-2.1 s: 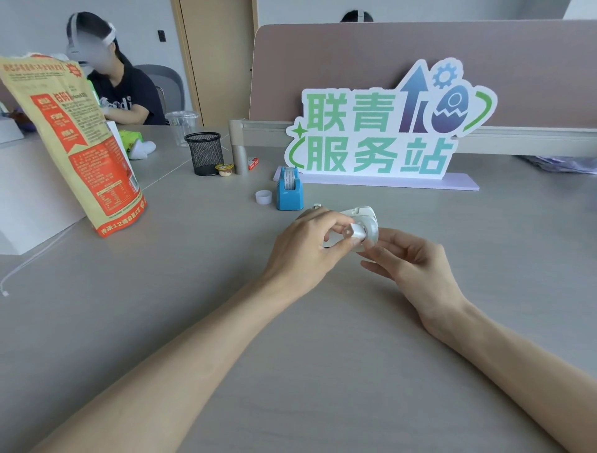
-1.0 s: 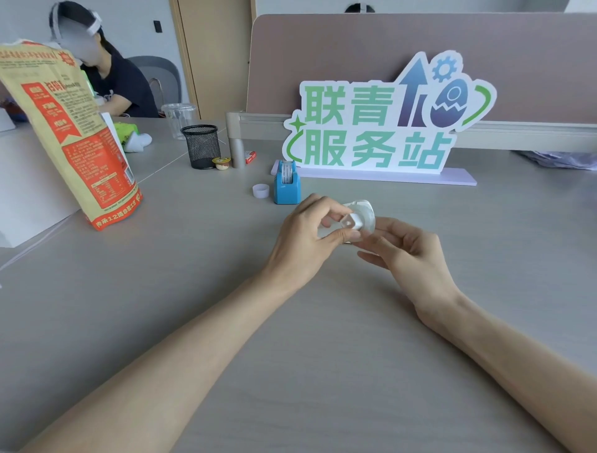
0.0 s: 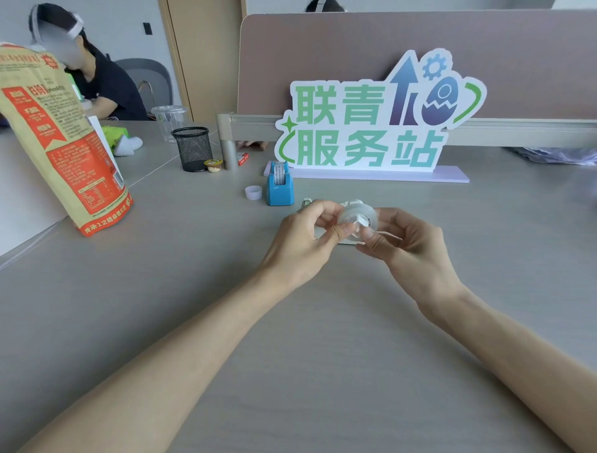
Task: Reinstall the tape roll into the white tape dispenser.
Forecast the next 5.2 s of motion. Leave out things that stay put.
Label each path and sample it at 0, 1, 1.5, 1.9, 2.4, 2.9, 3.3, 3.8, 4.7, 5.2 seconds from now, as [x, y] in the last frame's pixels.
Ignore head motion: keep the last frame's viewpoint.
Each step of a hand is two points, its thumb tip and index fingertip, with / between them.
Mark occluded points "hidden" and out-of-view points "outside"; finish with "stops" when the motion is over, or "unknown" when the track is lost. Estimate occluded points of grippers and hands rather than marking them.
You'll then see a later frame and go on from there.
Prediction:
clear tape roll: [358, 221] [358, 220] [357, 229] [369, 217] [366, 224] [366, 223] [367, 225] [365, 220] [354, 204] [353, 201]
white plastic tape spindle: [359, 222] [358, 221] [366, 229] [371, 216] [368, 223] [369, 222] [368, 225] [365, 224] [355, 203] [354, 202]
left hand: [354, 220]/[350, 216] [350, 220]/[348, 215] [344, 221]/[347, 202] [364, 229]/[360, 201] [348, 221]/[354, 209] [339, 220]/[339, 222] [331, 206]/[339, 206] [335, 219]/[333, 200] [321, 198]/[327, 199] [326, 193]/[329, 201]
right hand: [360, 229]/[359, 220] [362, 222]/[358, 219] [365, 227]/[349, 216] [376, 211]/[358, 217] [372, 217]/[359, 222] [374, 215]/[355, 218] [372, 218]/[359, 212] [372, 222]/[369, 205] [368, 202]/[361, 180] [373, 200]/[365, 181]

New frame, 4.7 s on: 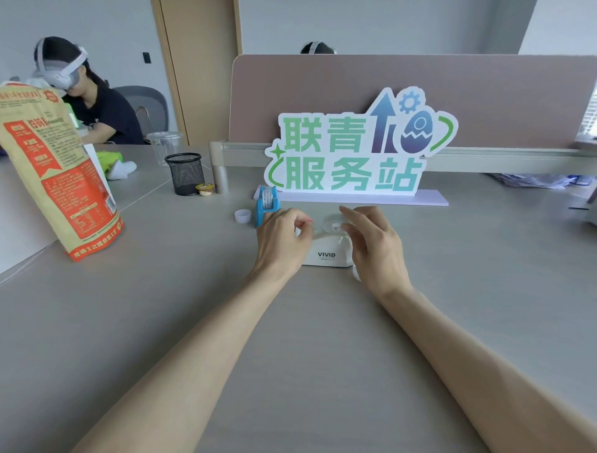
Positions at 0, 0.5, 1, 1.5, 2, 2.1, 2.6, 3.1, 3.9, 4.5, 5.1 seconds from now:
white tape dispenser: [326, 249] [326, 249] [326, 249] [326, 249] [326, 249] [326, 249] [326, 249] [308, 247] stops
clear tape roll: [336, 228] [335, 226] [338, 226] [334, 229] [329, 233] [329, 232] [327, 234] stops
left hand: [305, 223]/[312, 223] [310, 218]/[313, 225] [306, 218]/[307, 225] [299, 221]/[298, 229] [305, 222]/[302, 233] [305, 221]/[301, 233] [302, 219]/[299, 230] [287, 212]/[287, 225] [306, 226]/[301, 222] [282, 208]/[285, 209] [272, 213]/[274, 213]
right hand: [350, 226]/[342, 206] [354, 225]/[346, 207] [357, 223]/[350, 206] [349, 225]/[338, 212] [348, 225]/[336, 214] [350, 225]/[338, 215] [342, 236]/[331, 226] [321, 244]/[327, 215] stops

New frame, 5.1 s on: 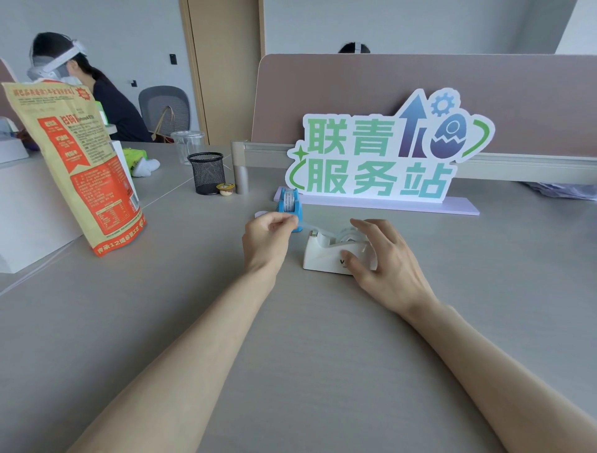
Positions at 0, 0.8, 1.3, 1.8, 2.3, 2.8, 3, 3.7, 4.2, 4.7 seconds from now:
white tape dispenser: [334, 255] [331, 254] [331, 255] [331, 255] [331, 255] [334, 255] [336, 255] [341, 259] [346, 236] [345, 217]
clear tape roll: [351, 239] [351, 239] [351, 239] [351, 239] [351, 239] [351, 239] [348, 237] [342, 242] [347, 222] [346, 204]
left hand: [295, 217]/[297, 217] [286, 219]/[290, 220] [287, 225]/[291, 224] [300, 237]/[301, 237] [296, 243]/[299, 239] [292, 253]/[301, 258] [313, 261]/[301, 264] [348, 290]/[330, 241] [356, 256]/[346, 223] [347, 233]/[341, 215]
right hand: [347, 253]/[353, 220] [348, 254]/[349, 225] [347, 254]/[349, 225] [347, 254]/[349, 223] [347, 254]/[349, 223] [358, 244]/[360, 219] [366, 241]/[365, 223] [353, 263]/[352, 241] [355, 238]/[354, 220] [354, 224]/[355, 205]

